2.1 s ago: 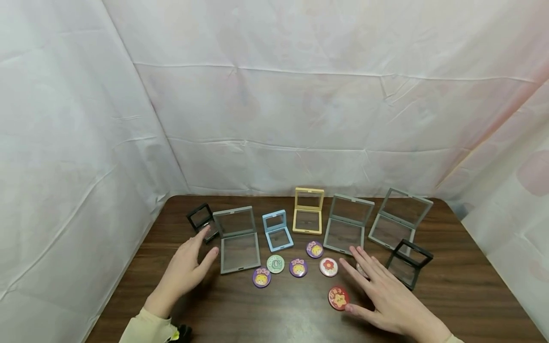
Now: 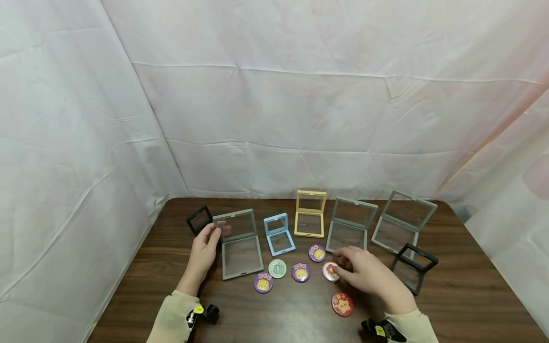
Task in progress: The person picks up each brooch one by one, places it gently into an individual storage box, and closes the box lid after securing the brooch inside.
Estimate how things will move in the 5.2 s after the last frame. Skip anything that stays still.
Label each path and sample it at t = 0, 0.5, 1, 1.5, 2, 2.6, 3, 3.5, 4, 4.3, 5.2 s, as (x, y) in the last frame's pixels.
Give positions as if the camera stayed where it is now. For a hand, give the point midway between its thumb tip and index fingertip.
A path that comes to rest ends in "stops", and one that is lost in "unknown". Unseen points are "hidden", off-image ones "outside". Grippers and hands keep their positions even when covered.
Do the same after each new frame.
white brooch with red flower: (331, 272) (331, 270) (331, 270) (331, 269) (334, 264) (334, 262) (334, 262) (333, 262) (329, 261) (318, 255) (276, 246)
right hand: (332, 266) (335, 270) (333, 272) (333, 273) (335, 263) (336, 261) (336, 262) (335, 260) (330, 258) (320, 252) (276, 243)

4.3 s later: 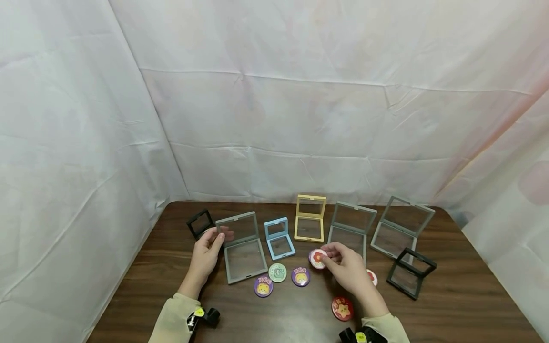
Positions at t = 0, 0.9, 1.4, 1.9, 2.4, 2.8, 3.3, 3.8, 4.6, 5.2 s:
white brooch with red flower: (318, 258) (276, 249) (269, 250) (260, 253) (257, 255) (255, 257) (254, 258) (253, 259) (250, 258) (248, 259)
right hand: (320, 256) (276, 247) (269, 247) (260, 250) (256, 251) (253, 254) (251, 259) (250, 261) stops

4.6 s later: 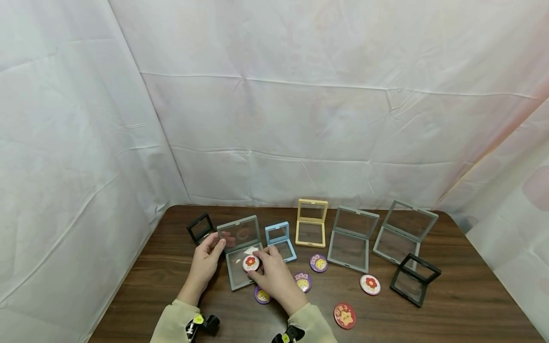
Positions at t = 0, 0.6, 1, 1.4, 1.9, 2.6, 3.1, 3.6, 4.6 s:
large grey display box: (243, 251) (243, 251) (244, 252) (244, 251) (244, 251) (245, 254) (245, 255) (246, 259) (248, 264)
right hand: (249, 266) (247, 267) (247, 266) (246, 265) (246, 266) (259, 250) (264, 245) (267, 247) (261, 251)

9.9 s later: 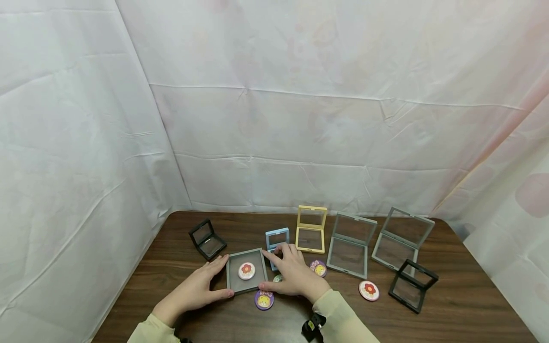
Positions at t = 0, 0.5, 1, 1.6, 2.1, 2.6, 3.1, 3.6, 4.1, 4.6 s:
left hand: (228, 275) (228, 274) (227, 272) (227, 271) (232, 262) (253, 245) (265, 235) (265, 234) (267, 236) (268, 238)
right hand: (259, 270) (258, 269) (258, 268) (261, 270) (276, 275) (293, 273) (314, 270) (329, 267) (319, 269) (317, 268)

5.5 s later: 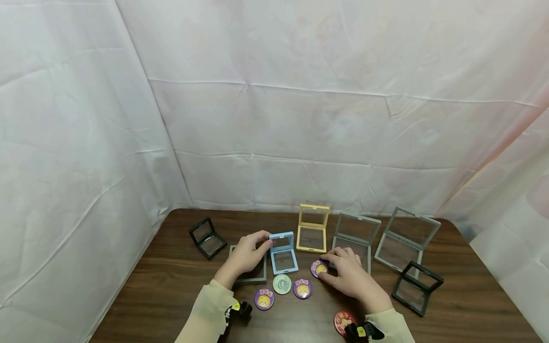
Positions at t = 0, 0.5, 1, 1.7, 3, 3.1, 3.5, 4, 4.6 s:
purple cartoon brooch: (319, 269) (319, 269) (317, 271) (317, 274) (304, 264) (301, 262) (295, 259) (290, 260) (287, 260)
right hand: (319, 269) (319, 271) (317, 271) (317, 272) (305, 263) (302, 261) (296, 257) (291, 257) (289, 258)

